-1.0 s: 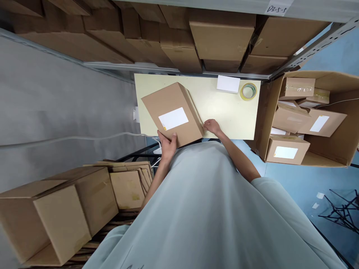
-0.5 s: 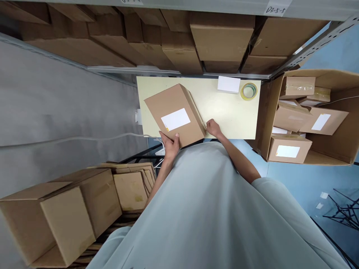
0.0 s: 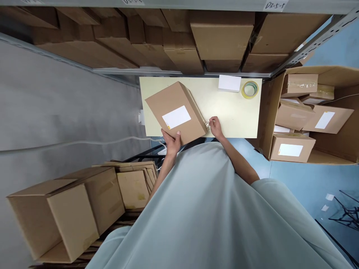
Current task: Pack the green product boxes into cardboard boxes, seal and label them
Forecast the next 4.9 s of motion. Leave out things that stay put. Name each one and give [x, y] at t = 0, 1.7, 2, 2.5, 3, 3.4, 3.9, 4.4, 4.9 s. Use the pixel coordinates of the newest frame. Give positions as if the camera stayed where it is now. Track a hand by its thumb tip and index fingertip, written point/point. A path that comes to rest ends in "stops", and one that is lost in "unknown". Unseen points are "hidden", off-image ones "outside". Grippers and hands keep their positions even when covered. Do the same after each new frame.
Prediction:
sealed cardboard box with white label: [176, 115] [171, 111] [178, 112] [194, 112] [192, 110] [178, 111] [173, 113] [174, 107] [180, 118]
right hand: [210, 117]/[211, 119] [193, 118]/[195, 112] [164, 139]/[160, 120] [177, 131]/[180, 115] [184, 98]/[195, 82] [197, 93]/[206, 93] [192, 105]/[196, 101] [198, 123]/[204, 115] [201, 120]/[207, 116]

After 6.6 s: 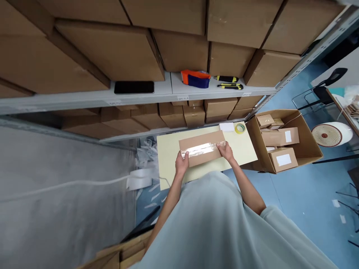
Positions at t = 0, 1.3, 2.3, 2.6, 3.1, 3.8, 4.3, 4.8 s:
sealed cardboard box with white label: [203, 148] [285, 140] [294, 117] [294, 117] hidden hidden hidden hidden
left hand: [188, 151]/[185, 150] [291, 135]/[287, 129] [271, 142]/[264, 145] [257, 157]/[252, 159] outside outside outside outside
right hand: [217, 145]/[221, 142] [329, 144]/[327, 141] [282, 140]/[275, 140] [280, 141]/[272, 141] outside/[221, 265] outside outside outside

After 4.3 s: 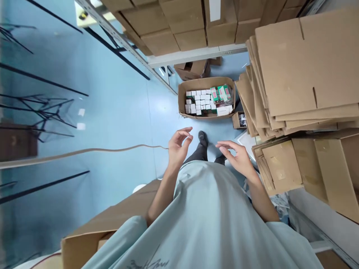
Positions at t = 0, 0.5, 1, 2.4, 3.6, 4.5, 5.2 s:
green product box with pink picture: [203, 107] [203, 107] [203, 107] [200, 108] [199, 110] [187, 102] [235, 161]
left hand: [193, 136]/[189, 137] [147, 101]/[147, 107] [157, 92]/[157, 96] [199, 113]/[200, 110] unknown
right hand: [220, 147]/[216, 144] [155, 110]/[160, 113] [164, 95]/[169, 102] [201, 111]/[199, 109] [199, 112]/[199, 110] [186, 107]/[188, 94] [232, 175]/[250, 173]

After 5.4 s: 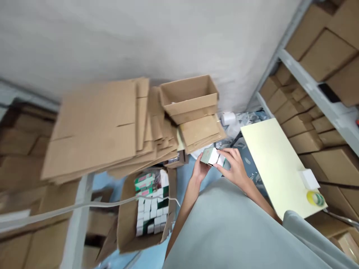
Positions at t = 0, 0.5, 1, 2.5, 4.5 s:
green product box with pink picture: [213, 157] [267, 141] [285, 137] [282, 138] [279, 145]
left hand: [203, 153]/[208, 151] [255, 132]/[256, 133] [286, 126]/[286, 123] [275, 125]/[270, 132] [270, 137]/[265, 141]
right hand: [215, 164]/[215, 152] [283, 148]/[283, 145] [292, 151]/[285, 150] [293, 149]/[293, 145] [300, 150]/[294, 148]

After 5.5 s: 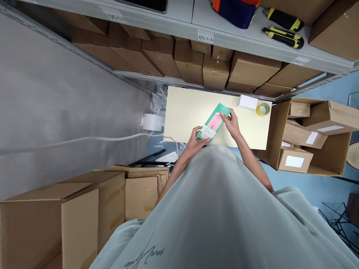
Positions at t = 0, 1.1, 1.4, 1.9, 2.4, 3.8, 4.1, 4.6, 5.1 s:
green product box with pink picture: [214, 123] [218, 125] [218, 125] [215, 124] [220, 128] [215, 127] [219, 128] [217, 129] [214, 126]
left hand: [209, 139]/[203, 129] [209, 136]/[209, 133] [211, 138]/[211, 134] [214, 140]/[205, 131] [215, 143]/[213, 134] [214, 142]/[207, 130] [211, 138]/[208, 131] [213, 143]/[208, 133] [207, 139]/[202, 128]
right hand: [222, 112]/[221, 111] [225, 109]/[224, 109] [225, 110]/[225, 109] [221, 110]/[222, 109] [227, 109]/[223, 112] [220, 115]/[223, 113] [226, 112]/[225, 112] [221, 114]/[220, 113] [218, 119]/[220, 113]

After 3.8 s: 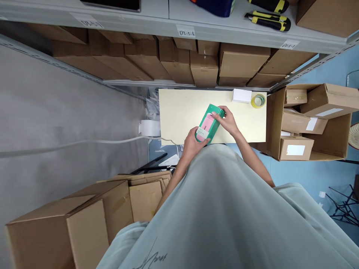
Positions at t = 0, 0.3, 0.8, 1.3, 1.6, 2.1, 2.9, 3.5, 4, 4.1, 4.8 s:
green product box with pink picture: [209, 124] [214, 125] [212, 126] [208, 124] [200, 123] [188, 122] [159, 103] [165, 102] stops
left hand: [210, 139]/[202, 128] [206, 136]/[203, 129] [210, 141]/[204, 131] [203, 138]/[197, 127] [197, 133]/[189, 122] [186, 137]/[181, 126] [166, 113]/[156, 112] [126, 157]/[120, 155] outside outside outside
right hand: [212, 112]/[216, 109] [219, 108]/[218, 108] [213, 111]/[213, 109] [212, 116]/[213, 109] [197, 128]/[193, 110] [187, 113]/[186, 103] [186, 127]/[191, 125] [163, 140]/[168, 134] [163, 219]/[166, 205] [164, 238]/[166, 223] outside

